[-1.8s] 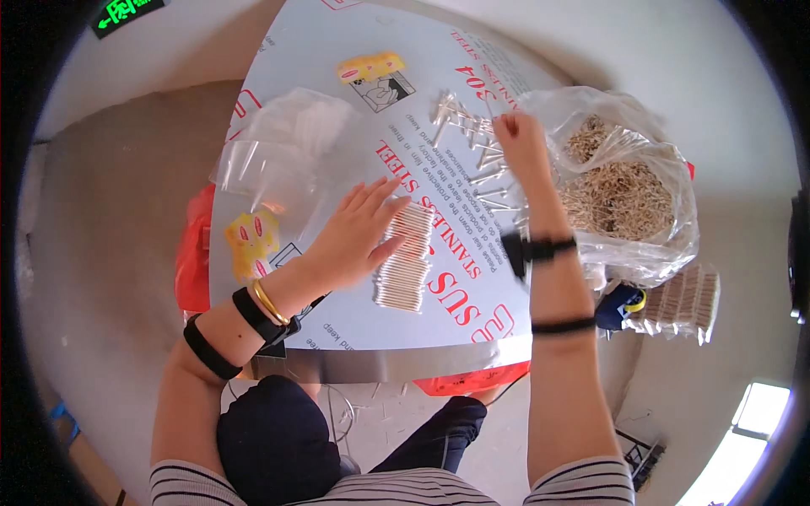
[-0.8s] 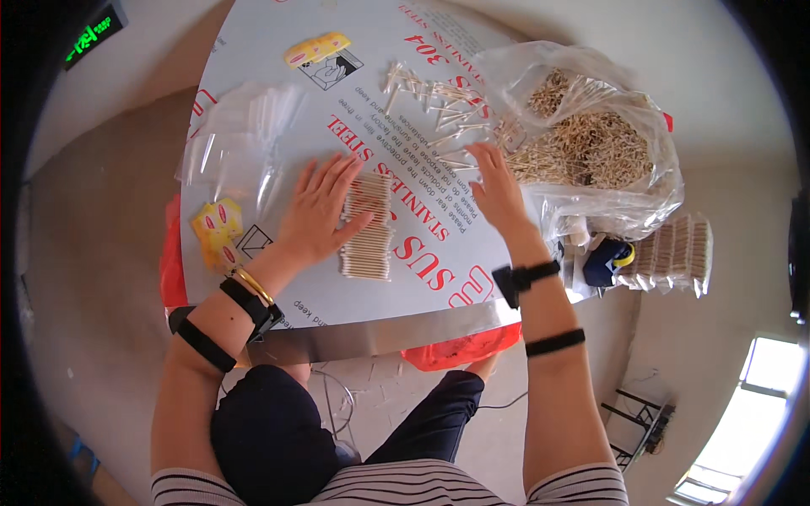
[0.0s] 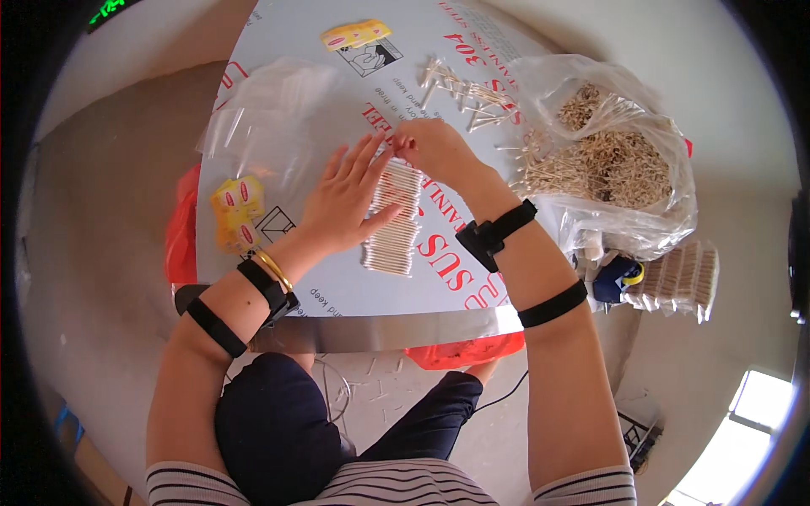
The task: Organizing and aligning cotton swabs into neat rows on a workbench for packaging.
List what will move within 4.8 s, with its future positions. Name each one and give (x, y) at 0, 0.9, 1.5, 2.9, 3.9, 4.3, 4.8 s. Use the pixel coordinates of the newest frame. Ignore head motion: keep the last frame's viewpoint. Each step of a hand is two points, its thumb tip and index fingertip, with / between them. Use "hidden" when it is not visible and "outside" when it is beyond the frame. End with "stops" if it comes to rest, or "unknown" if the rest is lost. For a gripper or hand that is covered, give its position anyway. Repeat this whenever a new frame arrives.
wooden cotton swab: hidden hidden hidden (446, 174) (455, 179) (462, 215) (452, 227)
left hand: (399, 203)/(389, 147) (402, 183)/(403, 136) (382, 149)/(392, 139) (391, 150)/(395, 133) (395, 146)/(393, 143) (407, 148)/(401, 144) (442, 214)/(437, 210)
right hand: (408, 146)/(405, 142) (472, 186)/(475, 185) (522, 287)/(526, 284) (499, 246)/(501, 244) (462, 186)/(466, 179) (466, 224)/(460, 222) (450, 236)/(453, 227)

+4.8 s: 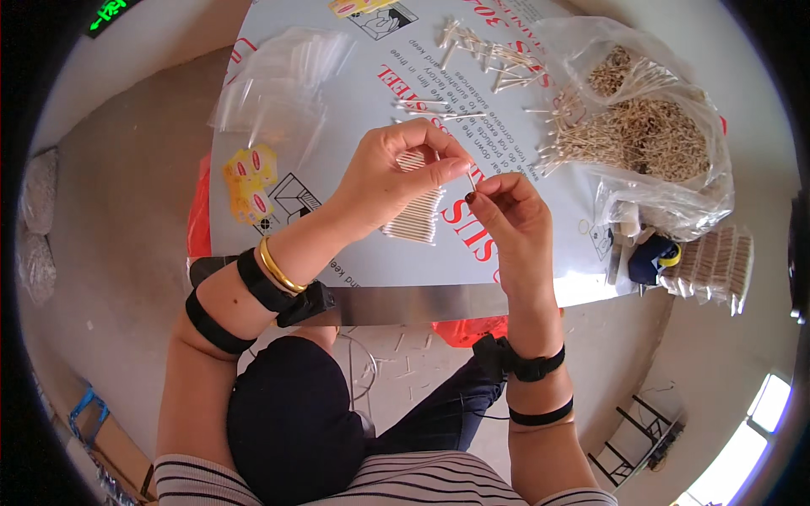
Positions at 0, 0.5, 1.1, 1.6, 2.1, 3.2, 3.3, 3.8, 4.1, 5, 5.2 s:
small bunch of cotton swabs: (458, 39) (458, 39) (458, 39) (458, 39) (458, 39) (458, 39) (458, 39) (462, 39) (432, 62) (403, 58) (403, 58)
left hand: (462, 171)/(457, 168) (452, 163)/(454, 166) (385, 106)/(399, 91) (400, 105)/(398, 101) (413, 95)/(414, 89) (410, 100)/(425, 79) (415, 106)/(424, 80) (437, 126)/(434, 85) (433, 124)/(426, 76) (404, 109)/(401, 92) (393, 109)/(398, 92)
right hand: (473, 197)/(476, 188) (488, 206)/(472, 204) (536, 313)/(543, 313) (480, 118)/(479, 107) (461, 110)/(464, 102) (446, 96)/(449, 93) (446, 76)/(447, 73) (463, 58)/(485, 49) (455, 84)/(457, 82) (438, 84)/(441, 76) (417, 50)/(420, 41)

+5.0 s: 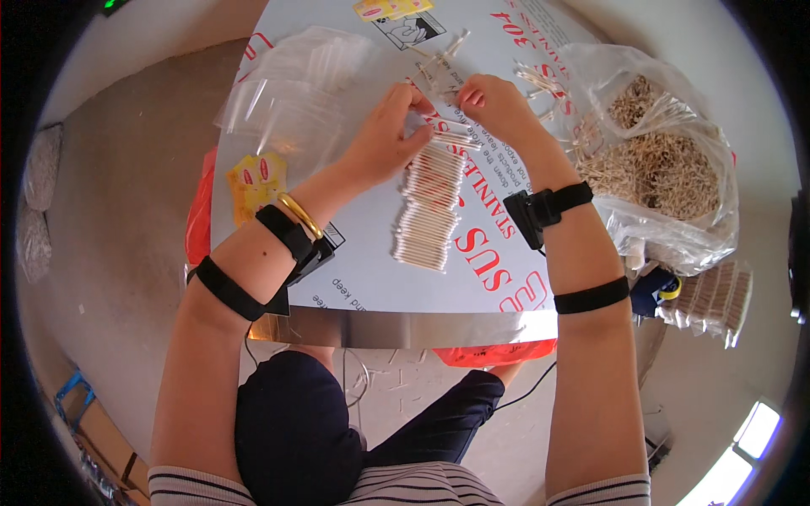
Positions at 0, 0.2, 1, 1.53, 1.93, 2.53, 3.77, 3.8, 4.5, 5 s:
wooden cotton swab: hidden hidden hidden (518, 274) (516, 195) (530, 361) hidden hidden hidden hidden
left hand: (425, 128)/(424, 109) (414, 127)/(421, 110) (428, 96)/(433, 84) (434, 96)/(424, 93) (495, 184)/(486, 176) (419, 116)/(422, 105) (411, 95)/(418, 92) (412, 96)/(417, 92) (386, 91)/(381, 86) (426, 79)/(422, 77)
right hand: (461, 103)/(464, 95) (442, 65)/(446, 55) (533, 292)/(530, 289) (516, 282)/(514, 278) (532, 183)/(518, 181) (530, 357)/(534, 350) (462, 122)/(463, 116) (463, 122)/(464, 115) (467, 118)/(468, 113) (449, 118)/(451, 112)

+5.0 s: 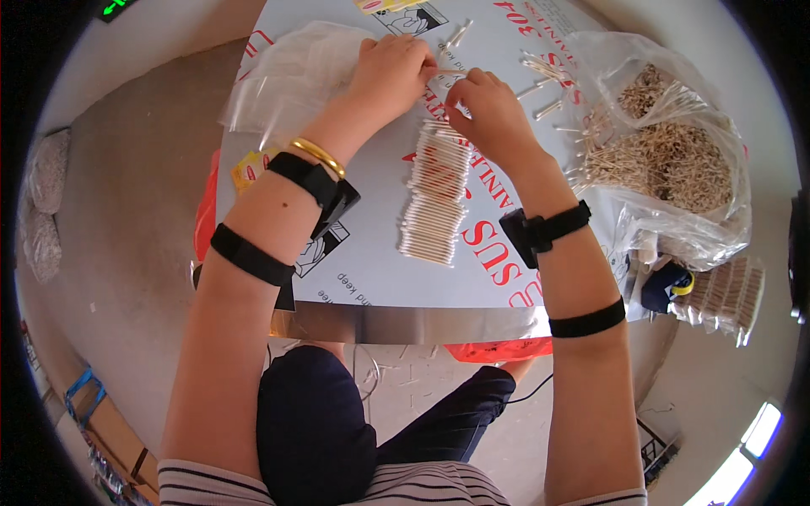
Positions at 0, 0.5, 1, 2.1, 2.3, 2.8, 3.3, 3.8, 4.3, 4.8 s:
wooden cotton swab: hidden (518, 168) (526, 220) (518, 325) (504, 376) hidden hidden hidden hidden hidden
left hand: (431, 69)/(427, 68) (449, 99)/(441, 92) (540, 205)/(531, 211) (491, 204)/(486, 208) (445, 113)/(445, 107) (432, 107)/(424, 93) (437, 98)/(430, 93) (426, 90)/(422, 83) (407, 82)/(416, 71) (409, 92)/(416, 72)
right hand: (456, 109)/(458, 102) (519, 182)/(515, 181) (540, 222)/(510, 212) (512, 332)/(509, 330) (518, 376)/(510, 373) (504, 263)/(495, 261) (482, 113)/(483, 111) (487, 96)/(482, 86) (440, 60)/(454, 57) (458, 58)/(470, 55)

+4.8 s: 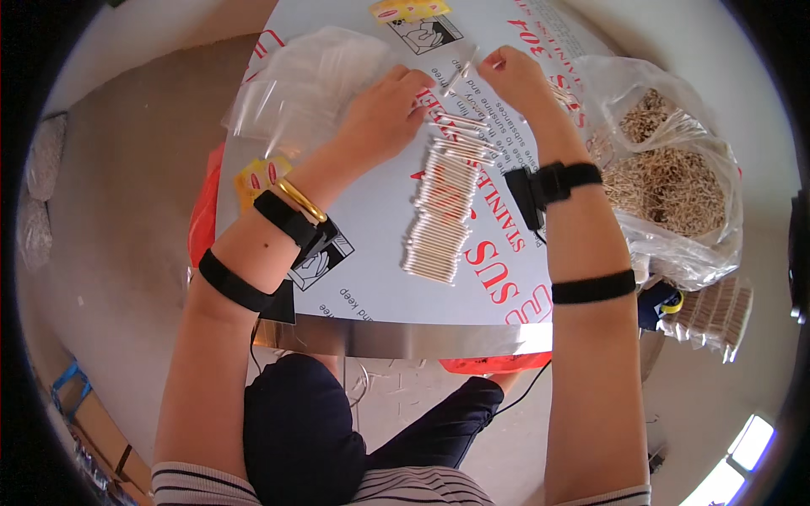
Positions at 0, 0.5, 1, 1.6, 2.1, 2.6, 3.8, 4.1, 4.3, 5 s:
wooden cotton swab: (466, 63) (457, 69) (468, 77) (466, 127) (478, 153) (587, 260) (543, 332) (557, 334) (548, 337) (542, 331)
left hand: (416, 108)/(424, 88) (451, 137)/(451, 111) (460, 119)/(452, 119) (463, 134)/(465, 128) (476, 157)/(475, 150) (524, 233)/(520, 217) (490, 291)/(492, 284) (517, 312)/(514, 305) (518, 332)/(518, 329) (496, 320)/(511, 315)
right hand: (465, 76)/(476, 73) (443, 56)/(458, 56) (473, 85)/(459, 87) (489, 114)/(489, 105) (468, 259)/(464, 250) (557, 237)/(556, 216) (546, 322)/(538, 324) (563, 319)/(550, 322) (557, 316)/(544, 316) (528, 324)/(539, 322)

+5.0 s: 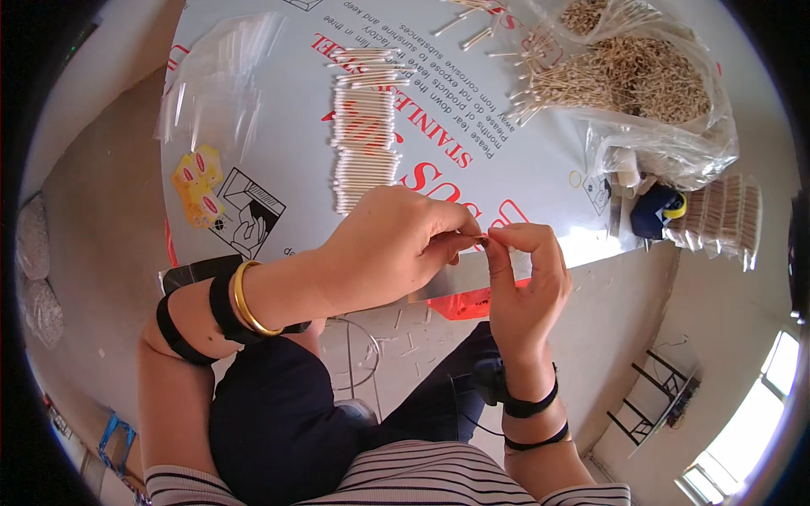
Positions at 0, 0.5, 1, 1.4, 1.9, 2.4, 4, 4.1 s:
left hand: (445, 243)/(462, 234) (461, 253)/(491, 196) (351, 57)/(357, 37) (346, 67)/(373, 54) (392, 115)/(392, 58) unknown
right hand: (486, 242)/(496, 236) (490, 244)/(503, 237) (544, 303)/(547, 296) (522, 234)/(522, 230) (481, 39)/(476, 34) (429, 79)/(417, 70) (447, 50)/(438, 20) (461, 49)/(449, 19)

